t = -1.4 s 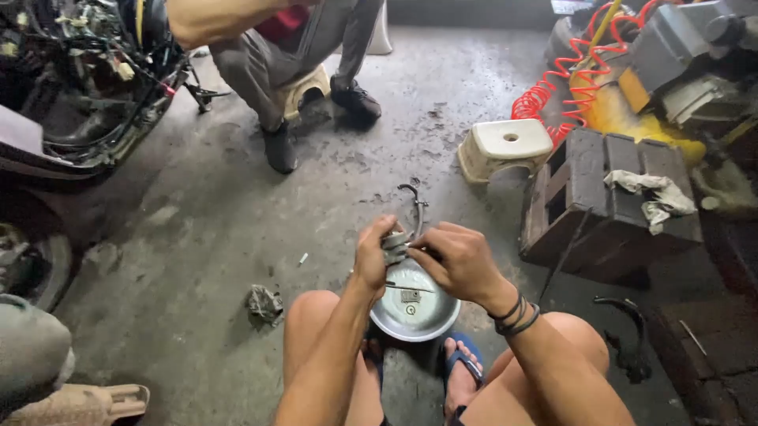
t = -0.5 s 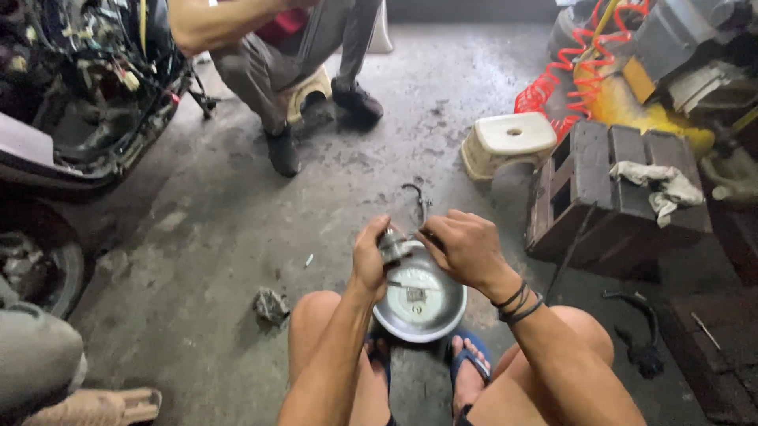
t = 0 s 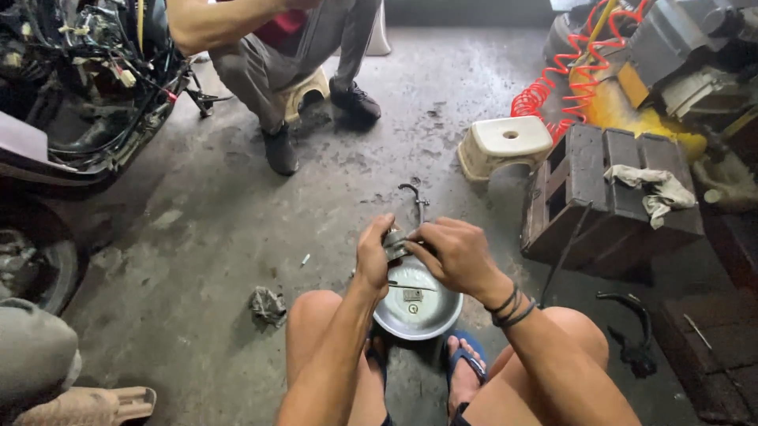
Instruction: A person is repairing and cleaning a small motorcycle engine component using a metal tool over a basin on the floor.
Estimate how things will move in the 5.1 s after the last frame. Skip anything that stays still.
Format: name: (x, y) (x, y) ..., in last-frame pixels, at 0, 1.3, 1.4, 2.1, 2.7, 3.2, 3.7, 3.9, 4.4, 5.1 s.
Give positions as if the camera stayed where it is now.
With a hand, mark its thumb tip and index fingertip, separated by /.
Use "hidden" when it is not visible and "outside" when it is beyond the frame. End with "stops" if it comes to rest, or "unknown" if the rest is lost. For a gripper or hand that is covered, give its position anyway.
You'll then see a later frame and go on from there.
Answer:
round metal valve body: (394, 245) (393, 245) (394, 246) (408, 244) (402, 233) (395, 221) (415, 232) (414, 239) (396, 235) (403, 241)
small dark scraping tool: hidden (428, 231) (429, 229) (429, 218) (452, 204) (434, 212) (445, 204) (457, 204) (433, 233) (431, 237)
left hand: (389, 214)/(396, 232) (361, 211)/(397, 219) (364, 211)/(398, 220) (378, 214)/(421, 216) (417, 238)/(401, 211) (418, 233)/(385, 203) (427, 242)/(404, 211) (423, 253)/(413, 223) (417, 241)/(393, 217) (418, 249)/(403, 225)
right hand: (406, 244)/(413, 241) (431, 233)/(435, 231) (432, 231)/(437, 228) (440, 217)/(437, 220) (462, 205)/(457, 204) (447, 212)/(442, 213) (456, 207)/(454, 202) (449, 217)/(455, 198) (418, 240)/(419, 228) (418, 243)/(420, 230)

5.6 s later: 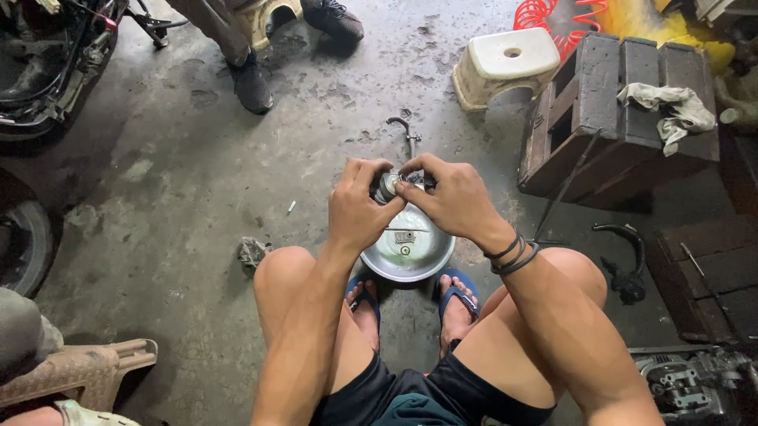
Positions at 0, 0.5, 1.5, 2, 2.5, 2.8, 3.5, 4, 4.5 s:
round metal valve body: (387, 186) (390, 185) (383, 196) (345, 151) (337, 166) (356, 175) (394, 174) stops
small metal valve cover with black gasket: (404, 237) (404, 237) (403, 203) (403, 192) (418, 159) (423, 167) (417, 171) stops
small dark scraping tool: (416, 179) (417, 180) hidden hidden (451, 131) (453, 143) (463, 150) (459, 151) (462, 156)
left hand: (405, 192)/(391, 166) (405, 192)/(393, 169) (390, 208)/(391, 190) (355, 152)/(343, 132) (363, 151)/(350, 152) (375, 152)/(380, 144) (417, 162)/(411, 145) stops
right hand: (402, 189)/(404, 172) (406, 191)/(406, 174) (409, 242)/(407, 243) (410, 187)/(415, 191) (427, 146)/(417, 142) (435, 155)/(426, 147) (438, 155)/(426, 149) (435, 157)/(422, 151) (430, 162)/(427, 154)

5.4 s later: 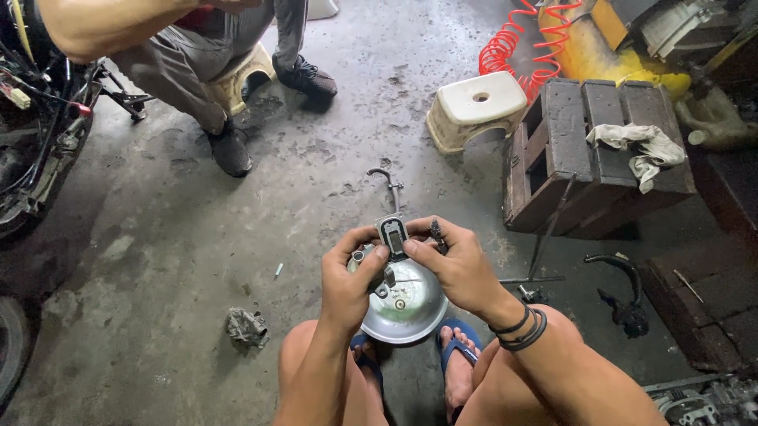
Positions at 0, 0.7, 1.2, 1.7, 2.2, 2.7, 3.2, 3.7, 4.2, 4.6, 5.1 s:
round metal valve body: (368, 264) (368, 265) (370, 268) (372, 280) (369, 272) (372, 270) (367, 266) (369, 269) (372, 264) (374, 267) (377, 270)
small metal valve cover with black gasket: (393, 237) (393, 236) (392, 239) (387, 243) (396, 241) (398, 240) (390, 237) (394, 237) (395, 241) (396, 245) (401, 255)
small dark scraping tool: (437, 234) (437, 234) (438, 236) (438, 237) (440, 233) (429, 235) (431, 260) (424, 259) (430, 241) (423, 249) (440, 250)
left hand: (387, 247)/(385, 232) (385, 250)/(382, 233) (388, 250)/(386, 233) (380, 250)/(384, 229) (388, 258)/(387, 232) (392, 255)/(386, 235) (385, 250)/(381, 234) (388, 251)/(379, 242) (401, 263)/(386, 226) (404, 261)/(394, 233) (408, 271)/(401, 238)
right hand: (408, 245)/(403, 233) (409, 240)/(399, 230) (408, 241)/(399, 231) (404, 249)/(398, 232) (415, 239)/(402, 226) (405, 244)/(391, 237) (400, 263)/(393, 233) (399, 263)/(395, 234) (408, 249)/(402, 244) (410, 256)/(403, 246) (416, 261)/(413, 244)

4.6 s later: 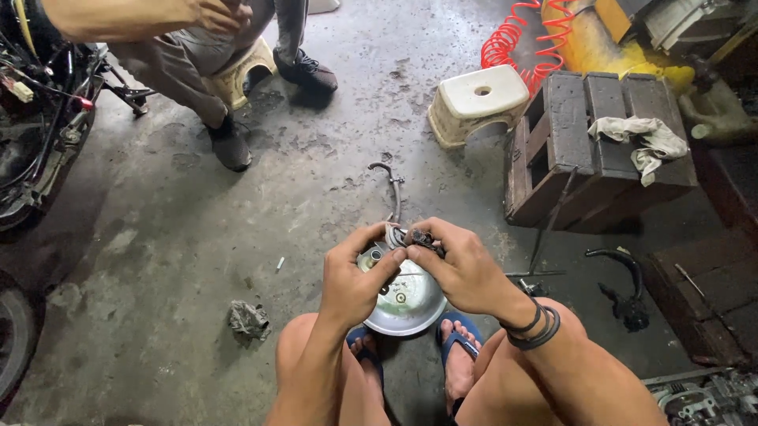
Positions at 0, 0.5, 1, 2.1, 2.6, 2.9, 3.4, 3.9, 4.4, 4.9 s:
round metal valve body: (374, 258) (377, 261) (378, 262) (365, 284) (372, 289) (376, 297) (377, 296) (378, 284) stops
small metal valve cover with black gasket: (396, 237) (401, 246) (401, 248) (397, 265) (402, 267) (405, 270) (404, 274) (401, 271) (401, 267) (410, 264)
small dark scraping tool: (423, 240) (440, 241) (433, 249) (443, 254) (437, 255) (436, 260) (431, 262) (435, 276) (435, 267) (437, 258)
left hand: (404, 253)/(394, 225) (408, 262)/(401, 229) (410, 264)/(401, 232) (404, 284)/(390, 249) (401, 287)/(397, 259) (404, 291)/(402, 261) (405, 294)/(404, 263) (407, 284)/(398, 253) (406, 284)/(399, 254) (413, 286)/(408, 257)
right hand: (410, 247)/(403, 238) (416, 252)/(413, 236) (408, 258)/(407, 239) (412, 258)/(416, 247) (412, 256)/(410, 247) (410, 260)/(408, 252) (413, 266)/(411, 255) (403, 282)/(402, 261) (406, 276)/(405, 253) (408, 270)/(411, 245)

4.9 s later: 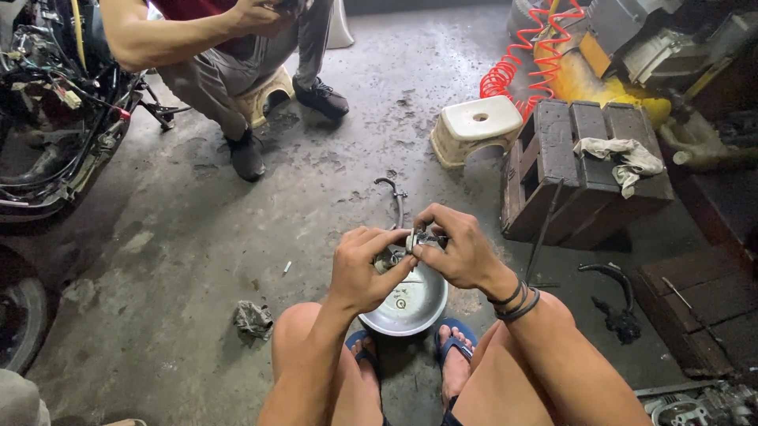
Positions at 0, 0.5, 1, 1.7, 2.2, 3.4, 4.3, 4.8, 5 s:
round metal valve body: (388, 258) (376, 262) (373, 263) (375, 266) (373, 265) (374, 266) (371, 263) (376, 272) (377, 274)
small metal valve cover with black gasket: (412, 241) (397, 239) (386, 234) (389, 236) (390, 237) (397, 225) (400, 228) (393, 241) (392, 243)
small dark scraping tool: (436, 238) (429, 227) (427, 252) (436, 244) (434, 249) (445, 226) (447, 231) (436, 244) (433, 242)
left hand: (414, 260)/(411, 233) (387, 239)/(381, 208) (377, 229)/(384, 207) (376, 231)/(381, 224) (377, 230)/(385, 221) (388, 238)/(389, 235) (359, 214)/(379, 211) (357, 223)/(392, 217) (372, 228)/(403, 226)
right hand: (411, 248)/(414, 228) (414, 234)/(421, 227) (398, 255)/(402, 233) (407, 239)/(408, 232) (404, 243)/(407, 237) (419, 217)/(421, 218) (423, 219)/(426, 221) (412, 236)/(415, 235) (410, 234)/(413, 232)

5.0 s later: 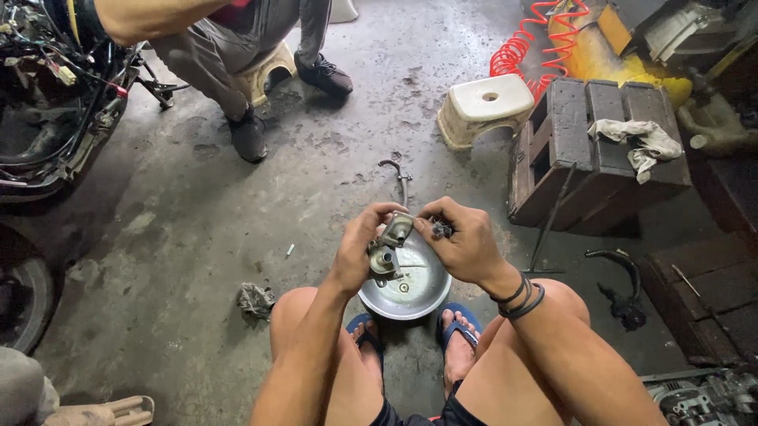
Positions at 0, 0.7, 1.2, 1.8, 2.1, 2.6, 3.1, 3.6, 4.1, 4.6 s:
round metal valve body: (383, 260) (390, 246) (425, 238) (506, 230) (519, 222) (514, 222) (528, 223) (515, 218) (502, 227) (504, 223)
small metal valve cover with black gasket: (398, 228) (403, 214) (441, 209) (532, 211) (543, 208) (537, 195) (558, 200) (539, 210) (520, 210) (520, 205)
small dark scraping tool: (441, 228) (438, 224) (473, 224) (571, 221) (583, 207) (575, 188) (592, 196) (566, 196) (548, 188) (549, 185)
left hand: (378, 213)/(410, 211) (397, 216)/(399, 211) (439, 224)/(436, 197) (522, 227)/(518, 201) (538, 220)/(529, 200) (523, 199)/(522, 183) (543, 202)/(542, 187) (508, 182)/(517, 171) (480, 174)/(521, 192) (504, 181)/(520, 193)
right hand: (418, 219)/(420, 218) (415, 222)/(420, 213) (457, 217)/(458, 205) (555, 213)/(549, 210) (573, 202)/(564, 203) (559, 180)/(559, 187) (578, 190)/(574, 197) (551, 190)/(554, 208) (531, 186)/(538, 203) (535, 181)/(539, 200)

